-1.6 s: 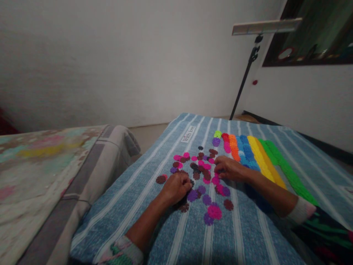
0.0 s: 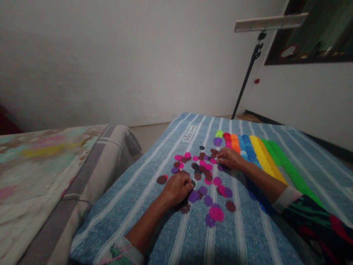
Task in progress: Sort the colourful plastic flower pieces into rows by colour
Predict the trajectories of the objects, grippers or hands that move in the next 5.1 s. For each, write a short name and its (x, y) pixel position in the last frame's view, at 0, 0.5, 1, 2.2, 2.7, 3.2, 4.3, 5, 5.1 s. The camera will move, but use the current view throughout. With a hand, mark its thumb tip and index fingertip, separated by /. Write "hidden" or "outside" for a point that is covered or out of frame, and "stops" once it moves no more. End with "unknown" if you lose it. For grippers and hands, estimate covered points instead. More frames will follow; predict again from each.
pink plastic flower piece: (213, 161) (214, 160) (231, 152) (230, 152) hidden hidden hidden hidden hidden
pink plastic flower piece: (208, 167) (208, 167) (208, 167) (208, 166) (227, 153) (228, 153) (230, 153) hidden hidden
pink plastic flower piece: hidden hidden hidden hidden hidden (209, 165) (208, 165) (233, 153) (233, 153)
right hand: (216, 161)/(217, 162) (215, 159)/(215, 161) (234, 150)/(235, 154) (207, 168)/(210, 169) (228, 151)/(227, 155) unknown

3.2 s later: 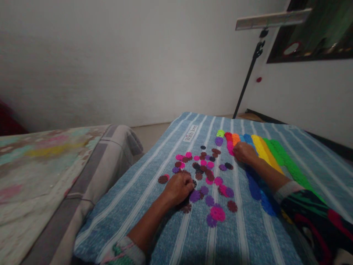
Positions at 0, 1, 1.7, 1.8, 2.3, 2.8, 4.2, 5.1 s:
pink plastic flower piece: (210, 165) (209, 165) (234, 153) (234, 153) (232, 153) hidden hidden hidden
pink plastic flower piece: (218, 181) (218, 181) (218, 181) (218, 181) (218, 181) (218, 181) (220, 174) (231, 151)
left hand: (191, 186)/(190, 192) (191, 186)/(190, 192) (191, 186)/(190, 191) (191, 185)/(190, 191) (191, 185)/(190, 191) (191, 183)/(190, 189) (214, 173)/(214, 178) (226, 151)/(228, 154)

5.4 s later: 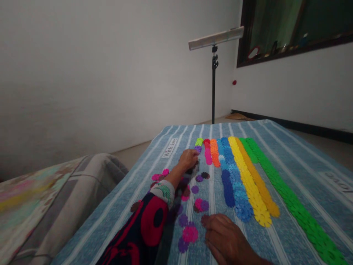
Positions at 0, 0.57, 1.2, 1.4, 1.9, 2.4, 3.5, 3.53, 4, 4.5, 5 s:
pink plastic flower piece: hidden hidden (182, 173) (187, 172) (209, 161) (210, 162) (210, 162) (210, 162) hidden hidden hidden
pink plastic flower piece: hidden hidden hidden hidden hidden hidden (198, 168) (200, 168) (211, 163) stops
left hand: (196, 159)/(199, 157) (180, 178)/(180, 179) (182, 178)/(180, 177) (189, 170)/(187, 170) (208, 160)/(211, 159) (194, 161)/(196, 159) (195, 166)/(196, 167) (197, 166)/(199, 167) (206, 162)/(209, 163) (185, 165)/(187, 164) (166, 174)/(166, 173)

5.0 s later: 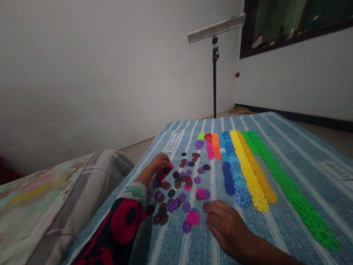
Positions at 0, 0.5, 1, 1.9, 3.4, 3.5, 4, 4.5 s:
pink plastic flower piece: (170, 166) (172, 165) (178, 160) (211, 157) (211, 157) hidden hidden hidden
pink plastic flower piece: hidden hidden hidden hidden (200, 160) (207, 157) (211, 157) (211, 158)
left hand: (169, 166)/(170, 166) (174, 168)/(171, 165) (178, 159)/(177, 159) (200, 157)/(202, 156) (198, 158)/(198, 159) (204, 157)/(204, 158) (206, 157)/(208, 156) (188, 165)/(190, 165)

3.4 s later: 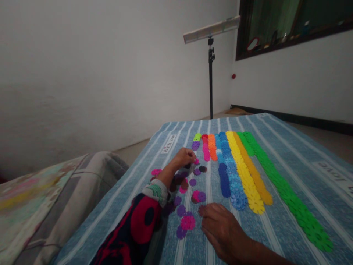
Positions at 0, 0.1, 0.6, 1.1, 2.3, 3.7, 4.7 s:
pink plastic flower piece: (196, 162) (203, 159) (207, 159) (207, 160) (207, 160) hidden hidden
pink plastic flower piece: hidden hidden hidden hidden (158, 176) (207, 161) (207, 161)
left hand: (194, 160)/(194, 161) (200, 159)/(200, 160) (203, 158)/(204, 157) (184, 168)/(186, 168) (157, 176)/(161, 173) (203, 160)/(206, 159) (189, 172)/(191, 173)

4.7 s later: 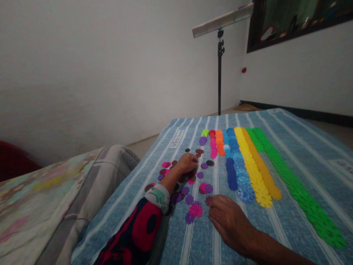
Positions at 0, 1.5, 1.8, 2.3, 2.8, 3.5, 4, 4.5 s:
purple plastic flower piece: hidden hidden hidden hidden hidden (188, 159) (187, 161) (201, 143)
left hand: (196, 165)/(198, 166) (182, 170)/(185, 169) (180, 170)/(183, 169) (182, 169)/(184, 170) (183, 174)/(185, 172) (189, 168)/(188, 166) (189, 172)/(187, 169) (199, 147)/(200, 146)

